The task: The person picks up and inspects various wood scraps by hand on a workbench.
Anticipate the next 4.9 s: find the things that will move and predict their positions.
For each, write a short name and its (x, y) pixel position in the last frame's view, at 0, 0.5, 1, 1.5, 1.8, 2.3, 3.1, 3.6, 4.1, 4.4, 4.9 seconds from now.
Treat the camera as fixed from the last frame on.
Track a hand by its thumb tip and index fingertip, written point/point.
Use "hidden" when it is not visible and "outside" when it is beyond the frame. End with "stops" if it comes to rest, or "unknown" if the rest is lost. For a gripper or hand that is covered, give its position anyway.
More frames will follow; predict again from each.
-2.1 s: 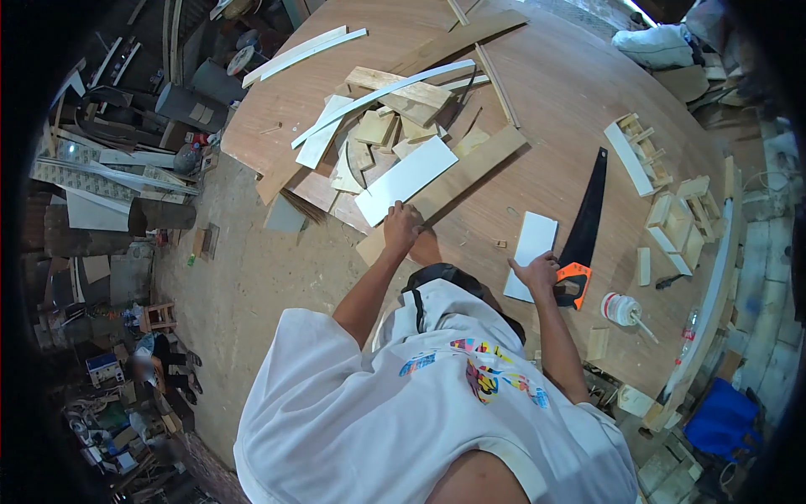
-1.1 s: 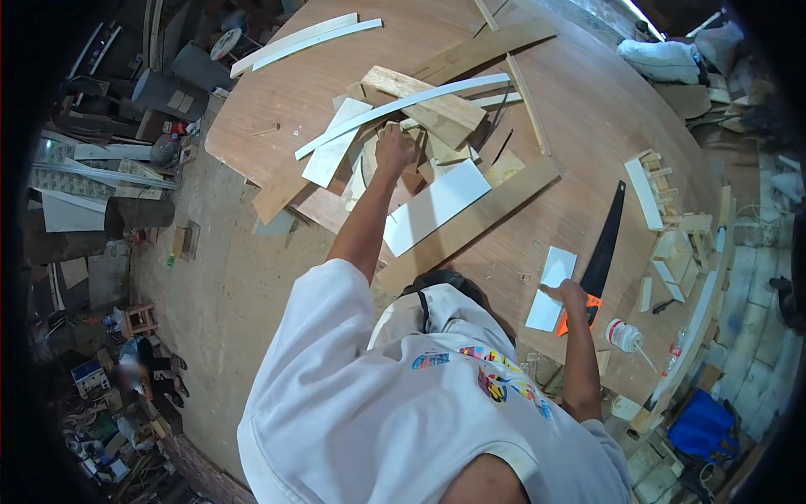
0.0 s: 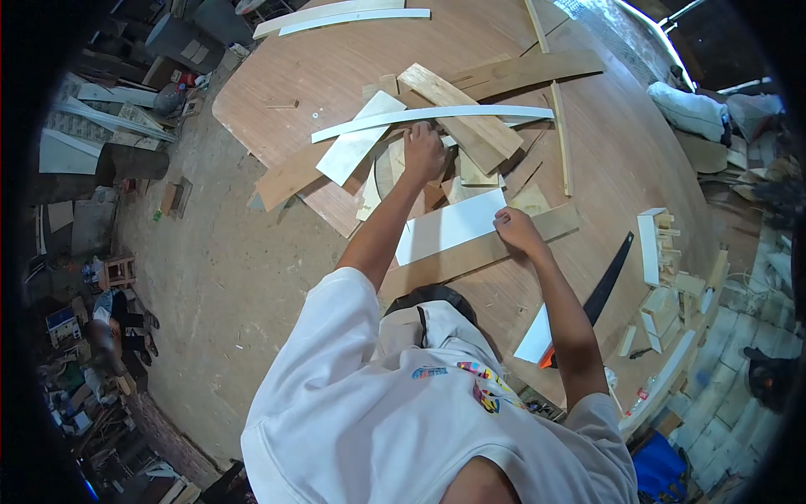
wide light wood plank: (461, 116) (461, 116) (461, 116) (471, 160) (471, 156) (425, 132) (386, 121) (389, 127) stops
narrow pale wood stick: (501, 125) (499, 160) (512, 194) (520, 252) (522, 253) (537, 252) (543, 270) (538, 276) (541, 276) (548, 277) (559, 278)
yellowish square wood block: hidden (424, 161) (424, 161) (424, 161) (424, 161) (424, 161) (424, 161) (424, 161) (482, 165) (481, 164) (484, 158)
left hand: (444, 148)/(436, 140) (477, 224)/(462, 214) (497, 248)/(482, 246) (485, 201)/(481, 208) (486, 189)/(477, 193) (435, 167)/(435, 168) (411, 150)/(401, 162) (429, 182)/(417, 170) (478, 190)/(484, 161) (472, 192)/(478, 147) (495, 190)/(471, 148)
right hand: (495, 222)/(498, 217) (489, 210)/(486, 214) (501, 234)/(495, 231) (511, 289)/(507, 282) (508, 298)/(505, 290) (508, 296)/(504, 288) (504, 303)/(502, 296) (494, 305)/(493, 298) (494, 306)/(492, 304) (495, 309)/(493, 305) (495, 305)/(498, 298)

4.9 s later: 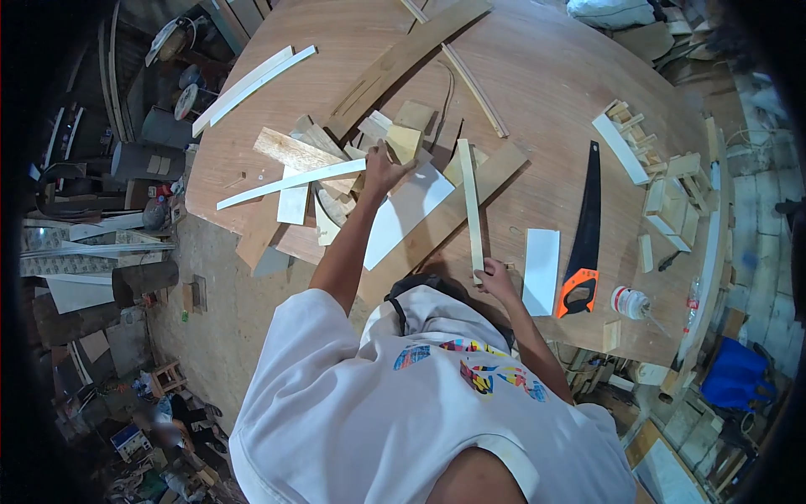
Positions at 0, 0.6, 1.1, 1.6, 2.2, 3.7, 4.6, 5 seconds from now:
short white-faced board: (542, 272) (542, 272) (542, 272) (542, 272) (542, 272) (507, 266) (509, 277) (512, 283)
narrow pale wood stick: (472, 210) (450, 188) (456, 180) stops
yellowish square wood block: (403, 144) (401, 186) (432, 210) (466, 229) (474, 245) (457, 244) (460, 254) (451, 262)
left hand: (417, 165)/(381, 141) (400, 202)/(400, 190) (411, 215)/(440, 216) (455, 239)/(466, 246) (465, 273)/(472, 238) (449, 289)/(462, 218) (461, 296)/(471, 227) (463, 286)/(460, 215)
right hand: (476, 272)/(477, 265) (450, 262)/(452, 233) (458, 267)/(461, 242) (455, 271)/(492, 215) (462, 267)/(487, 223) (505, 303)/(496, 229) (506, 312)/(488, 246) (503, 309)/(480, 246)

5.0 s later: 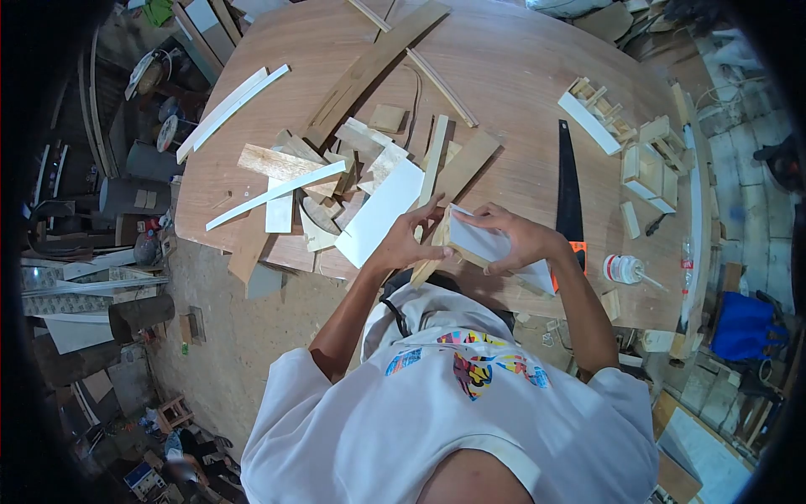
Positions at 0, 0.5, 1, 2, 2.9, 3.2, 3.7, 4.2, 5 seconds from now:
short white-faced board: (496, 248) (495, 245) (490, 243) (496, 250) (506, 236) (516, 234) (523, 214) (524, 186) (517, 200)
yellowish square wood block: (436, 242) (434, 240) (430, 240) (425, 241) (389, 210) stops
small brown square block: (388, 118) (388, 118) (388, 118) (388, 118) (388, 118) (388, 118) (394, 122) (466, 176) (493, 235)
left hand: (449, 259)/(438, 194) (450, 254)/(432, 189) (444, 257)/(430, 188) (441, 204)/(426, 201) (404, 155)/(390, 155) (390, 127)/(376, 121) (392, 129)/(372, 119) (458, 175)/(462, 170) (486, 245)/(489, 234)
right hand: (491, 276)/(459, 217) (490, 273)/(458, 212) (487, 269)/(453, 213) (474, 236)/(463, 232) (491, 228)/(500, 192) (505, 229)/(517, 195) (515, 210)/(526, 181) (526, 163)/(505, 169) (511, 178)/(493, 182)

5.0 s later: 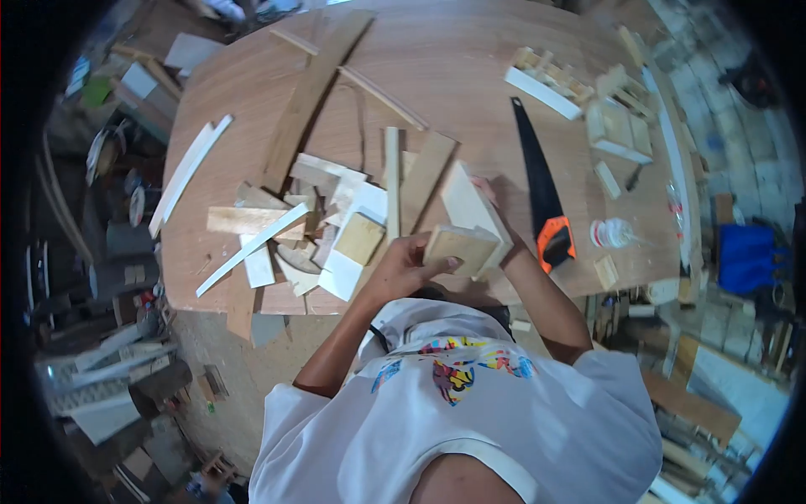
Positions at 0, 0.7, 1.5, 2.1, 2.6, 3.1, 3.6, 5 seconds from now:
short white-faced board: (475, 212) (512, 243) (499, 245) stops
yellowish square wood block: (360, 238) (360, 238) (367, 232) (329, 224) (306, 278) (305, 305) (324, 258) (379, 251)
small brown square block: (460, 251) (452, 233) (456, 219) stops
brown rectangular plywood piece: hidden hidden hidden hidden hidden (297, 205) (331, 207) (402, 245)
left hand: (455, 264)/(457, 249) (450, 242)/(446, 237) (376, 240)/(364, 223) (349, 243)/(310, 226) (318, 285)/(295, 282) (314, 316)/(302, 311) (332, 270)/(315, 256) (393, 266)/(386, 221)
right hand: (469, 180)/(452, 189) (516, 219)/(516, 219) (483, 232)/(506, 202) (481, 236)/(497, 203) (332, 236)/(318, 196) (309, 235)/(295, 193) (358, 224)/(360, 193) (422, 274)/(399, 204)

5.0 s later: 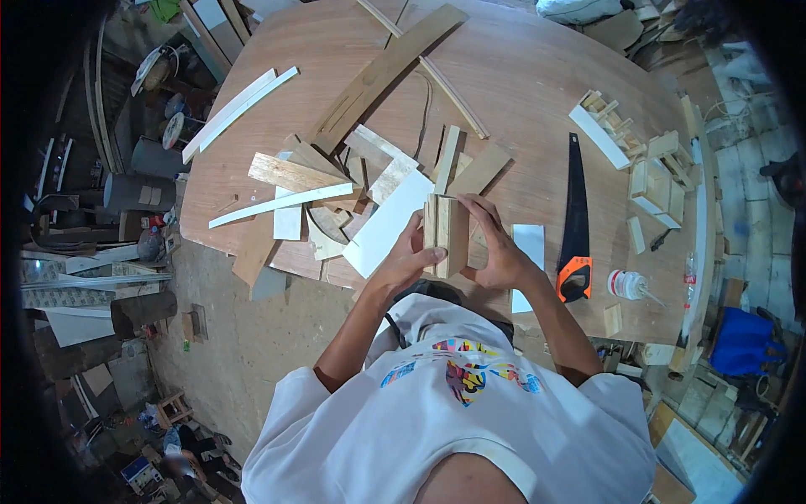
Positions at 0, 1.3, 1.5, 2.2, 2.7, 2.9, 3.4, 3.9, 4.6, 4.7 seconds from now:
yellowish square wood block: (432, 234) (468, 254) (477, 239) (486, 256) (495, 254) (493, 245) (431, 207) (424, 213) stops
brown rectangular plywood piece: (453, 236) (484, 256) (494, 240) (512, 247) (511, 257) (503, 269) (517, 251) (549, 268) (569, 286) (522, 271)
left hand: (443, 252)/(441, 210) (484, 280)/(470, 215) (493, 291)/(462, 198) (467, 278)/(492, 224) (486, 291)/(484, 220) (494, 276)/(474, 215) (444, 230)/(421, 189) (549, 275)/(546, 261) (561, 279)/(576, 261) (512, 267)/(521, 250)
right hand: (462, 269)/(464, 197) (480, 300)/(495, 214) (496, 317)/(531, 204) (502, 268)/(506, 244) (527, 236)/(503, 244) (530, 250)/(505, 250) (533, 260)/(527, 253) (561, 278)/(561, 263) (605, 318)/(607, 316) (593, 311)/(593, 309)

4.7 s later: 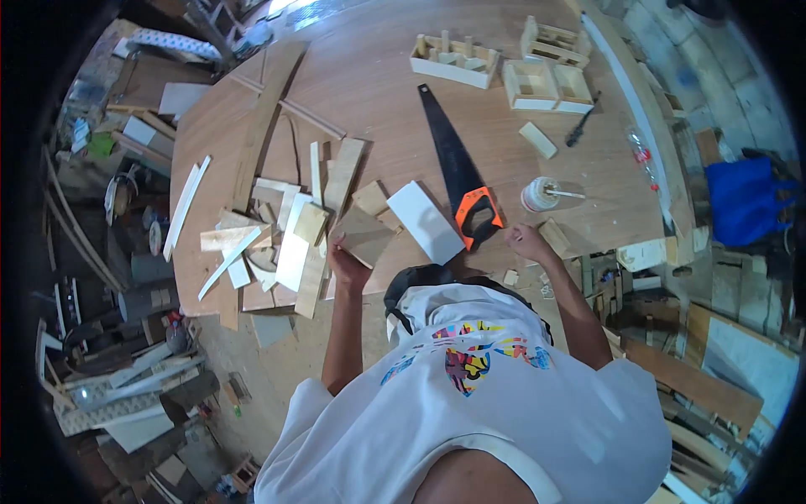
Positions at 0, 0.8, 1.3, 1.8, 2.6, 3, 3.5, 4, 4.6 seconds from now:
yellowish square wood block: (310, 223) (310, 223) (305, 225) (330, 195) stops
brown rectangular plywood piece: (361, 236) (286, 289) (267, 287) (263, 289) (260, 297) (255, 295) (251, 285) (248, 297) (240, 308)
left hand: (340, 237)/(358, 218) (277, 287)/(286, 276) (265, 284)/(273, 278) (259, 287)/(268, 281) (257, 295)/(265, 289) (252, 293)/(261, 288) (247, 285)/(255, 277) (244, 295)/(252, 288) (236, 308)/(243, 299)
right hand: (506, 240)/(510, 237) (362, 235)/(364, 233) (306, 244)/(304, 216) (320, 209)/(334, 187) (316, 274)/(295, 268) (313, 271)/(299, 267) (302, 268)/(290, 264) (300, 286)/(279, 276) (279, 283)/(273, 280)

